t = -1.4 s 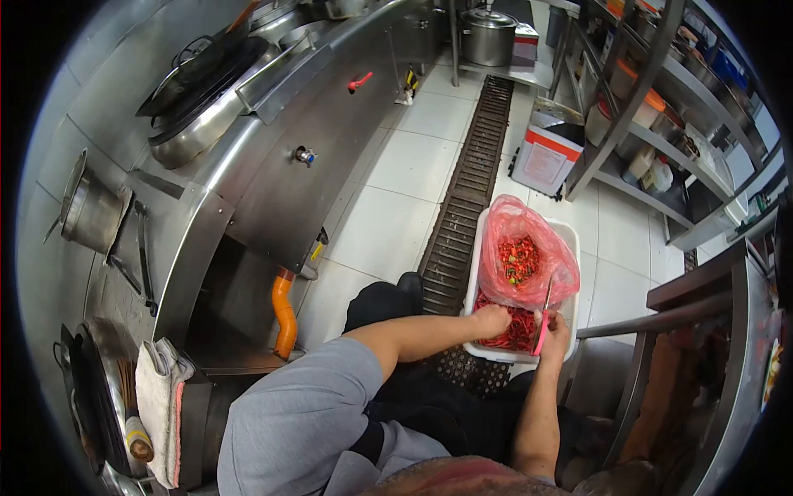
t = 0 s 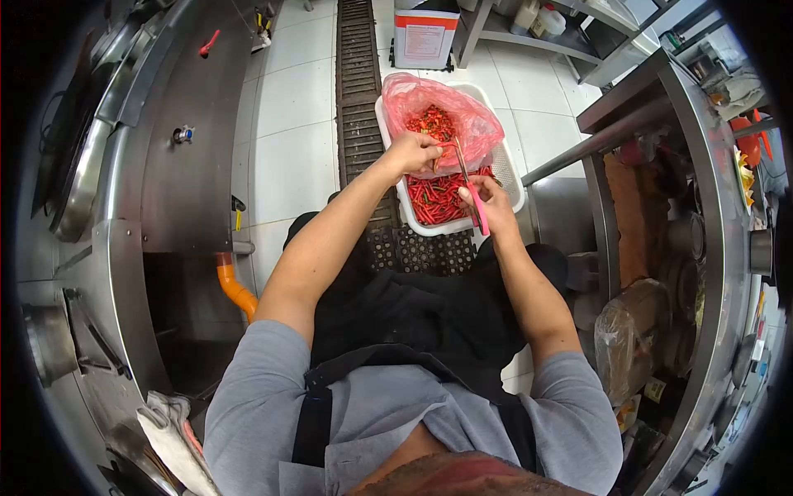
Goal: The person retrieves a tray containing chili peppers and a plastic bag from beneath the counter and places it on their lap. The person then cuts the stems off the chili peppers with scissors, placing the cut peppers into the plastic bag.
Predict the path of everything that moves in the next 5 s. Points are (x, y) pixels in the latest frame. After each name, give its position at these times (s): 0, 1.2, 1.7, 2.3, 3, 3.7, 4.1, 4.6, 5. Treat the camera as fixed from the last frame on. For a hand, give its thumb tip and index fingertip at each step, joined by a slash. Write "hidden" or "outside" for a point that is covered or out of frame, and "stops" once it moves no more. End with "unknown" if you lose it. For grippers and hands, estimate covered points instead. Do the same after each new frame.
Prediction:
pink-handled scissors: (471, 188) (452, 158) (458, 163) (453, 161) (449, 163) (490, 164) (487, 171) (476, 177) (461, 173)
red chili peppers: (440, 146) (437, 142) (431, 124) (440, 139) (438, 142) hidden hidden hidden hidden
left hand: (442, 151)/(440, 156) (437, 147)/(431, 147) (430, 122)/(431, 121) (441, 140)/(439, 139) (437, 144)/(435, 143) (437, 180)/(435, 181) (431, 190)/(431, 189) (453, 164)/(447, 164) (452, 155)/(449, 163)
right hand: (460, 189)/(466, 181) (444, 155)/(447, 160) (450, 160)/(452, 163) (447, 159)/(449, 163) (442, 162)/(444, 165) (483, 160)/(485, 164) (480, 169)/(483, 169) (469, 174)/(471, 172) (453, 175)/(457, 173)

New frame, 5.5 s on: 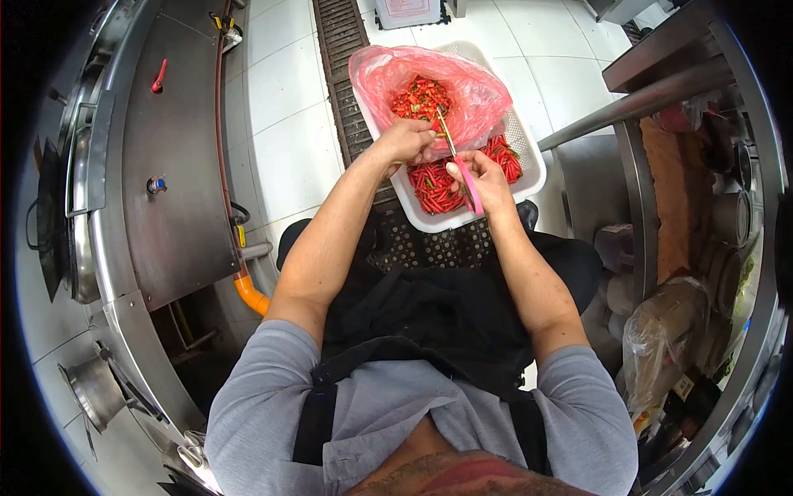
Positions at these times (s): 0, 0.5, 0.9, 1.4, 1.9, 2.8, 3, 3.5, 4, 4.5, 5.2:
pink-handled scissors: (457, 160) (457, 163) (450, 156) (446, 154) (447, 159) (520, 163) (518, 162) (469, 164) (450, 157) (450, 157) (518, 153)
red chili peppers: hidden hidden hidden hidden hidden hidden hidden (452, 138) (416, 129) (434, 137) hidden
left hand: (435, 137)/(436, 147) (435, 140)/(438, 142) (422, 129)/(424, 129) (426, 128)/(428, 129) (425, 131)/(427, 133) (464, 179)/(459, 175) (460, 184)/(456, 177) (448, 138)/(441, 135) (411, 135)/(408, 129) (430, 140)/(428, 134) (465, 183)/(478, 171)
right hand: (447, 167)/(454, 160) (444, 167)/(454, 162) (438, 156)/(448, 161) (431, 161)/(442, 153) (435, 162)/(447, 160) (509, 161)/(514, 159) (505, 161)/(512, 158) (458, 166)/(465, 159) (436, 158)/(447, 161) (435, 159)/(445, 157) (507, 151)/(512, 150)

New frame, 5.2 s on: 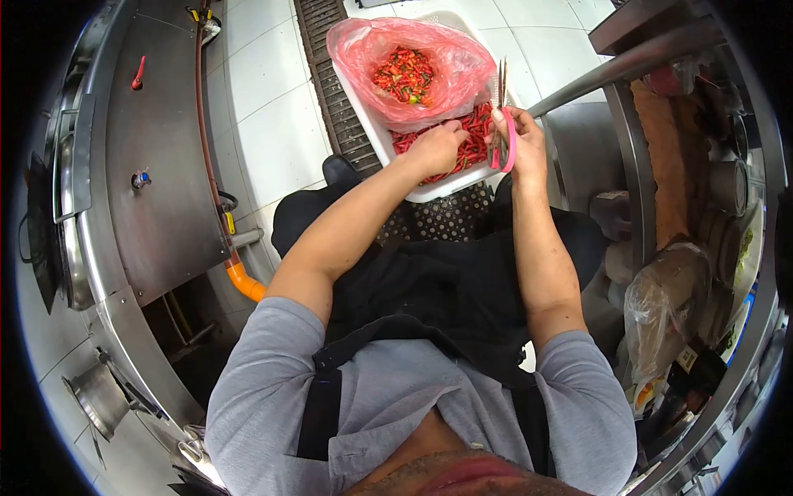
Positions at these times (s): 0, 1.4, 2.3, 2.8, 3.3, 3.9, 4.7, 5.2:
pink-handled scissors: (504, 115) (451, 139) (438, 118) (433, 122) stops
red chili peppers: hidden (430, 84) (416, 94) (414, 93) (410, 94) (416, 100) (405, 97) (416, 102)
left hand: (452, 150)/(465, 138) (425, 79)/(423, 72) (415, 96)/(412, 92) (413, 92)/(411, 90) (411, 95)/(407, 92) (416, 103)/(417, 97) (405, 87)/(405, 89) (414, 103)/(416, 98)
right hand: (492, 112)/(498, 113) (441, 139)/(446, 136) (425, 119)/(433, 120) (420, 123)/(429, 123) stops

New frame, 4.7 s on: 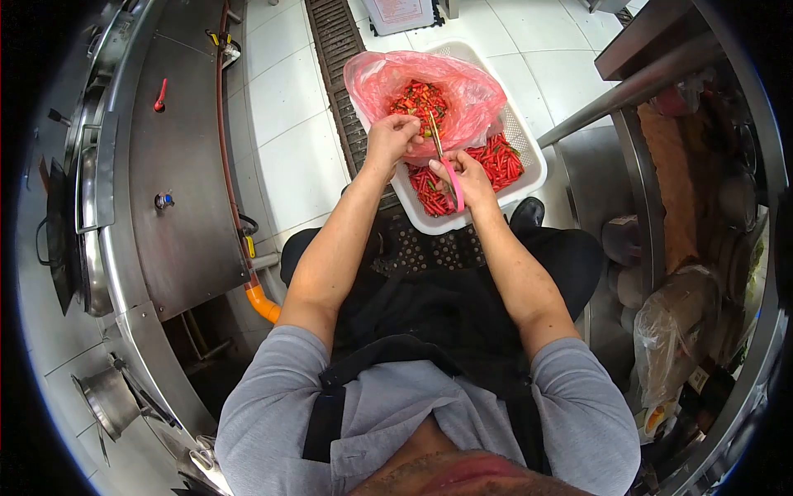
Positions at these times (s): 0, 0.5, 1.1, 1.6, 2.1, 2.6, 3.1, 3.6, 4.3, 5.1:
pink-handled scissors: (444, 161) (447, 158) (461, 164) (466, 164) (453, 139) (448, 146) (507, 130) (500, 138) (457, 151) (453, 148)
red chili peppers: (419, 131) (429, 137) (420, 130) (408, 115) (415, 99) (422, 120) hidden hidden hidden hidden
left hand: (419, 122)/(418, 124) (427, 137)/(429, 132) (419, 128)/(416, 123) (407, 115)/(405, 108) (416, 101)/(413, 96) (423, 124)/(422, 118) (445, 147)/(450, 145) (443, 175)/(441, 173) (418, 116)/(417, 109) (432, 121)/(427, 113)
right hand: (430, 163)/(440, 163) (433, 161)/(442, 160) (448, 163)/(454, 163) (453, 162)/(460, 161) (438, 143)/(447, 140) (434, 149)/(446, 149) (493, 128)/(501, 132) (485, 139)/(496, 136) (443, 153)/(454, 147) (439, 151)/(449, 146)

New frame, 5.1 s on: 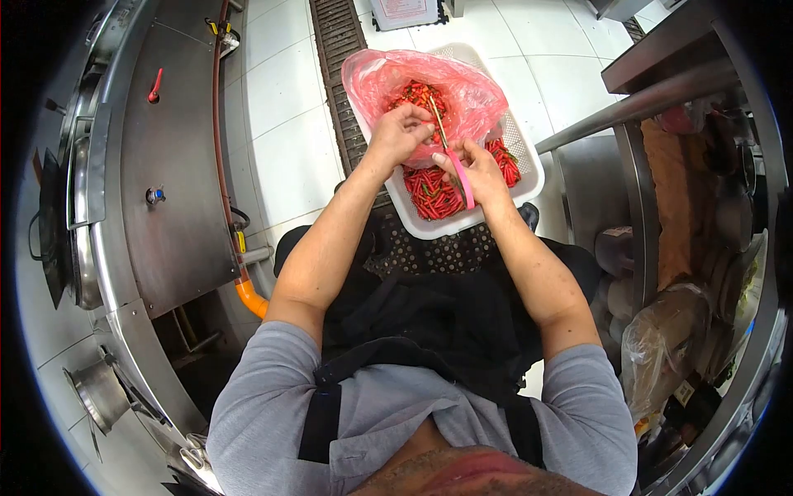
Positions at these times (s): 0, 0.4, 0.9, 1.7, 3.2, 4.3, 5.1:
pink-handled scissors: (451, 155) (452, 152) (449, 155) (455, 169) (460, 166) (562, 273) (573, 340)
left hand: (431, 126)/(427, 117) (423, 128)/(420, 120) (430, 128)/(425, 125) (425, 125)/(423, 122) (419, 124)/(421, 116) (454, 106)/(457, 92) (496, 192)/(500, 182)
right hand: (436, 157)/(447, 153) (436, 156)/(449, 155) (434, 163)/(446, 155) (438, 164)/(457, 163) (445, 164)/(461, 161) (551, 274)/(564, 263) (563, 343)/(570, 335)

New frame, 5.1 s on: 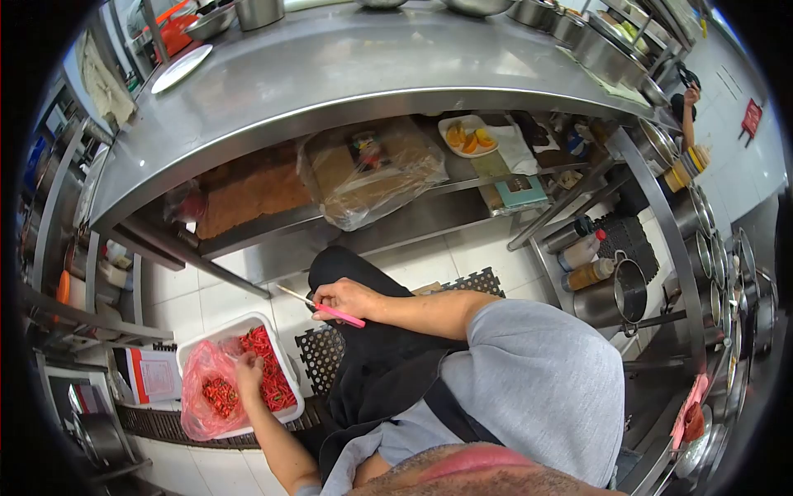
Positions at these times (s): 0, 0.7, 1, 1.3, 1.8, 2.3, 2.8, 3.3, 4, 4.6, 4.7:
pink-handled scissors: (322, 308) (320, 312) (317, 315) (317, 315) (316, 315) (314, 320) (316, 319) (318, 316) (318, 318) (291, 320) (265, 329)
left hand: (257, 357)/(252, 352) (268, 362)/(256, 351) (274, 359)/(258, 346) (272, 359)/(259, 347) (264, 362)/(258, 357) (260, 363)/(256, 360) (263, 367)/(256, 362) (257, 372)/(254, 372) (269, 381)/(264, 379) (251, 383)/(251, 381) (243, 388)/(239, 381)
right hand: (318, 321)/(322, 309) (315, 325)/(317, 315) (313, 326)/(316, 315) (312, 327)/(315, 316) (311, 326)/(313, 316) (309, 331)/(312, 321) (313, 331)/(316, 319) (315, 328)/(318, 317) (315, 331)/(317, 317) (292, 336)/(286, 321) (265, 342)/(258, 330)

